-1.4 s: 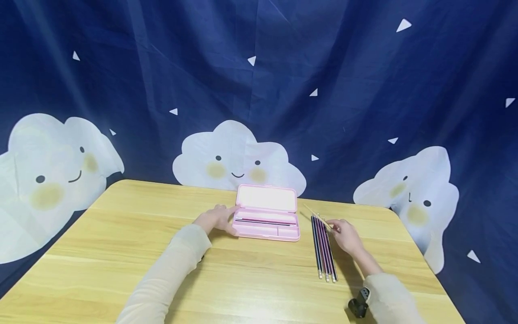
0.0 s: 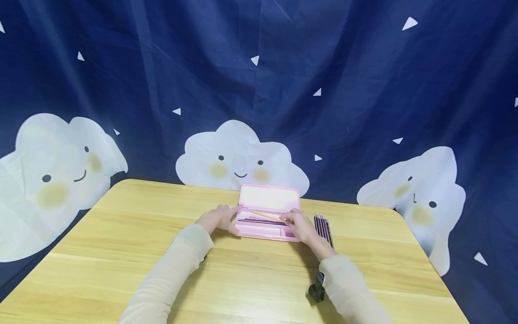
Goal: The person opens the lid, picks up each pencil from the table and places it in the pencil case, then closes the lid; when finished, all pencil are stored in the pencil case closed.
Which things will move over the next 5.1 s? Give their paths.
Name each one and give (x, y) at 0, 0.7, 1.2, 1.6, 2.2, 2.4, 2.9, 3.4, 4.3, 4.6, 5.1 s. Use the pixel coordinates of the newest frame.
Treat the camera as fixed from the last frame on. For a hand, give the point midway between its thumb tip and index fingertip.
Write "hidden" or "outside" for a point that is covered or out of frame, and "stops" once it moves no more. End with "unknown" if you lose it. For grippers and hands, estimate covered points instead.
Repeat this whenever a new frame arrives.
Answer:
black striped pencil: (331, 248) (331, 248) (331, 248) (331, 248) (331, 248) (331, 248) (331, 248) (331, 248) (331, 248) (333, 248) (344, 246)
right hand: (282, 222) (272, 218) (271, 221) (271, 221) (274, 218) (278, 219) (298, 220) (312, 224) (330, 236) (332, 239) (338, 238)

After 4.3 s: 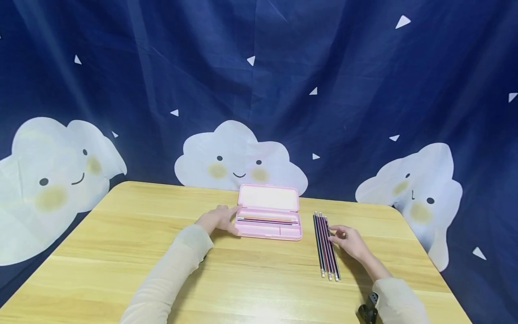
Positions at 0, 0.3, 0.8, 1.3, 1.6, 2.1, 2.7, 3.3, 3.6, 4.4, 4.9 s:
black striped pencil: (332, 247) (333, 246) (343, 244) (345, 244) (343, 235) (330, 226) (316, 222) (302, 220) (292, 217) (283, 215) (277, 214)
right hand: (329, 234) (331, 237) (338, 237) (340, 239) (339, 232) (327, 224) (311, 220) (294, 218) (288, 217) (276, 216) (270, 215)

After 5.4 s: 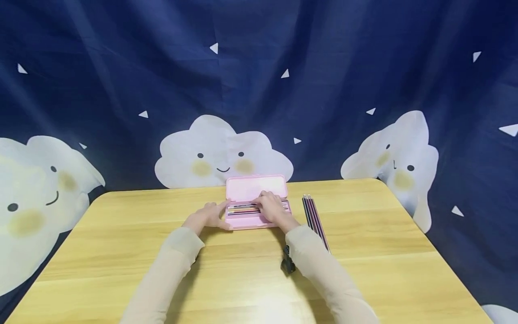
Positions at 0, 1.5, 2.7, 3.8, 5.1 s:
red striped pencil: (319, 224) (319, 224) (319, 224) (328, 226) (313, 209)
right hand: (253, 205) (290, 202) (316, 216) (324, 221) (311, 210)

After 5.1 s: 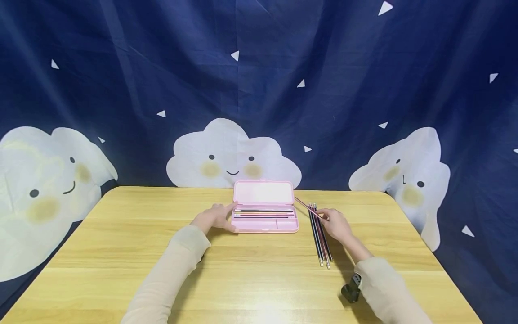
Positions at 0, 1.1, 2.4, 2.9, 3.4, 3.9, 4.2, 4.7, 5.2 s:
red striped pencil: (320, 217) (286, 213) (265, 216) stops
right hand: (318, 218) (287, 215) (265, 218) (263, 218) (269, 214) (282, 214) (292, 213) (310, 214) (319, 222)

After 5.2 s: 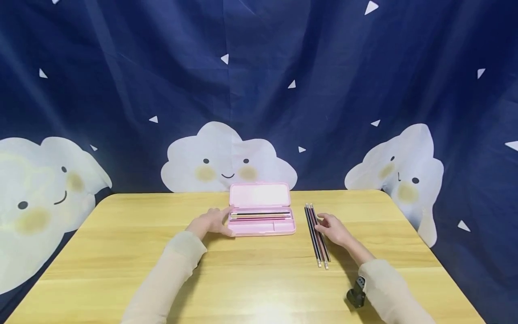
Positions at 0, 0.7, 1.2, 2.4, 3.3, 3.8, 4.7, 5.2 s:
dark blue striped pencil: (321, 235) (326, 233) (326, 233) (300, 211) (277, 215) (267, 216) (262, 218) (260, 217)
right hand: (315, 222) (322, 227) (323, 229) (297, 212) (273, 218) (263, 217) (259, 218) (263, 214)

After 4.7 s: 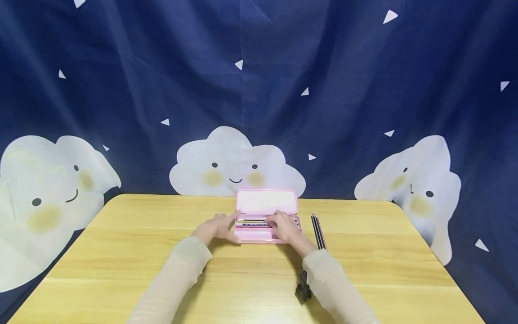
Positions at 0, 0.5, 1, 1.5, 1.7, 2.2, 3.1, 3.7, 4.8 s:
red striped pencil: (323, 244) (323, 244) (323, 244) (323, 244) (323, 244) (323, 244) (328, 246) (339, 241) (302, 216)
right hand: (266, 225) (270, 221) (291, 216) (311, 220) (320, 224) (323, 234) (325, 239) (335, 237) (302, 218)

